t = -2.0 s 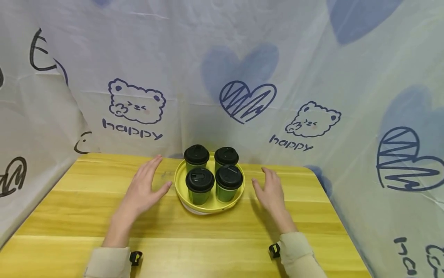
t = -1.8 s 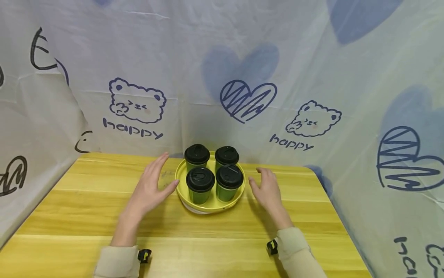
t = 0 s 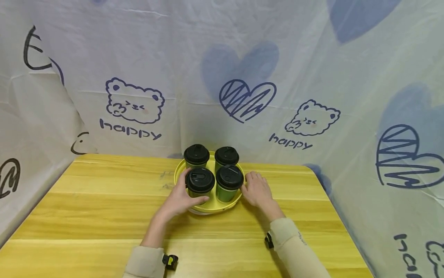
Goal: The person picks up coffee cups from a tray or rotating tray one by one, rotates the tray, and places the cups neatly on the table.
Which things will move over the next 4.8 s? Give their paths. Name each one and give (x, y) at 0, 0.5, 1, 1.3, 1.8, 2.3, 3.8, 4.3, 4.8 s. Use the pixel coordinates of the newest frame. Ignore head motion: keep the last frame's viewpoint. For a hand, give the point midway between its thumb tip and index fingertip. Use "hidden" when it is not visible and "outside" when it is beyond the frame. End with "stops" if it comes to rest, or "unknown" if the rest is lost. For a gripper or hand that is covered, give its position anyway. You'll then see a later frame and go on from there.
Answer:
green coffee cup with black lid: (200, 185) (200, 185) (200, 185) (200, 183) (197, 178) (185, 171) (127, 151) (118, 153) (116, 155)
left hand: (198, 180) (199, 182) (199, 181) (199, 180) (196, 175) (185, 168) (128, 148) (120, 149) unknown

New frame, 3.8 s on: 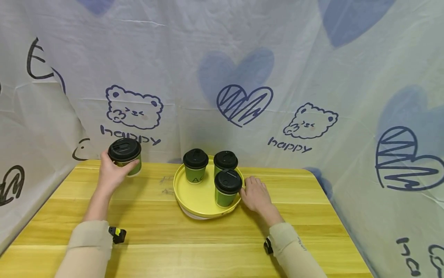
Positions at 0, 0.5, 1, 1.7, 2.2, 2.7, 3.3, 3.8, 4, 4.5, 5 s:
green coffee cup with black lid: (126, 156) (118, 158) (116, 160) stops

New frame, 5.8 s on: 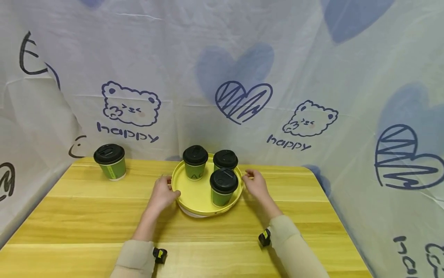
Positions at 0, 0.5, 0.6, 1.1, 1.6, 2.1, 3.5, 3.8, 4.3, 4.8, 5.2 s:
green coffee cup with black lid: (223, 187) (220, 188) (219, 188) (216, 190) (212, 190) (210, 191) (203, 190) (201, 189) (198, 188) (196, 187) (195, 186)
green coffee cup with black lid: (225, 162) (226, 164) (226, 164) (227, 167) (228, 169) (228, 171) (227, 176) (226, 178) (226, 179) (224, 181) (224, 182)
green coffee cup with black lid: (195, 162) (197, 161) (198, 161) (200, 160) (202, 159) (204, 158) (209, 157) (210, 157) (212, 157) (214, 157) (216, 157)
left hand: (175, 182) (175, 178) (176, 178) (176, 174) (175, 172) (175, 179) (175, 175) (176, 174) (176, 171) (175, 176) (175, 180)
right hand: (243, 172) (240, 172) (240, 173) (240, 176) (240, 180) (240, 182) (241, 178) (241, 178) (240, 180) (239, 183) (238, 185)

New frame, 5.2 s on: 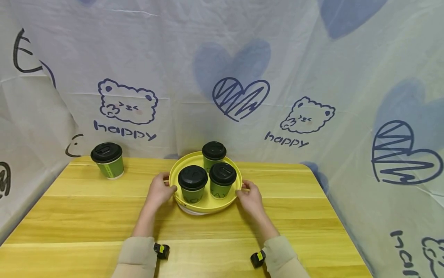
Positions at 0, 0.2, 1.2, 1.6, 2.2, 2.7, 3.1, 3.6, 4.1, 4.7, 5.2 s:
green coffee cup with black lid: (193, 184) (193, 184) (188, 180) (187, 179) (186, 176) (184, 174) (184, 172) stops
green coffee cup with black lid: (222, 180) (222, 180) (218, 182) (216, 184) (214, 184) (212, 184) (210, 185) stops
green coffee cup with black lid: (214, 155) (214, 156) (218, 156) (220, 157) (221, 159) (223, 161) (224, 163) stops

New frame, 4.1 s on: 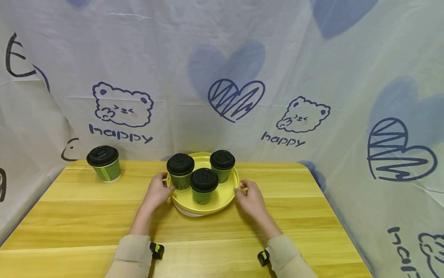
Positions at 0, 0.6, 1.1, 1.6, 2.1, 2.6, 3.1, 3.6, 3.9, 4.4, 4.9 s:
green coffee cup with black lid: (181, 171) (181, 171) (181, 171) (181, 171) (181, 171) (181, 171) (181, 172) (180, 170) (179, 168) (176, 165) (168, 161)
left hand: (171, 178) (171, 178) (171, 178) (172, 175) (178, 168) (180, 168) (180, 169) (179, 167) (178, 165) (175, 162) (167, 159)

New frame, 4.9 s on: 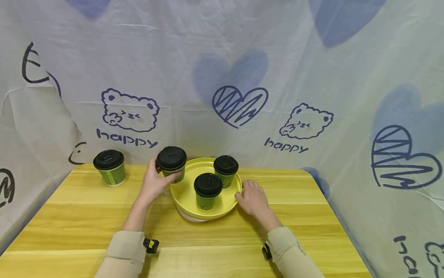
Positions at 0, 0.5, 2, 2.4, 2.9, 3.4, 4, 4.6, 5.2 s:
green coffee cup with black lid: (172, 164) (163, 163) (143, 167) stops
left hand: (171, 163) (164, 161) (144, 164) (142, 164) (141, 165) (139, 167) (147, 166) (171, 177) (176, 187)

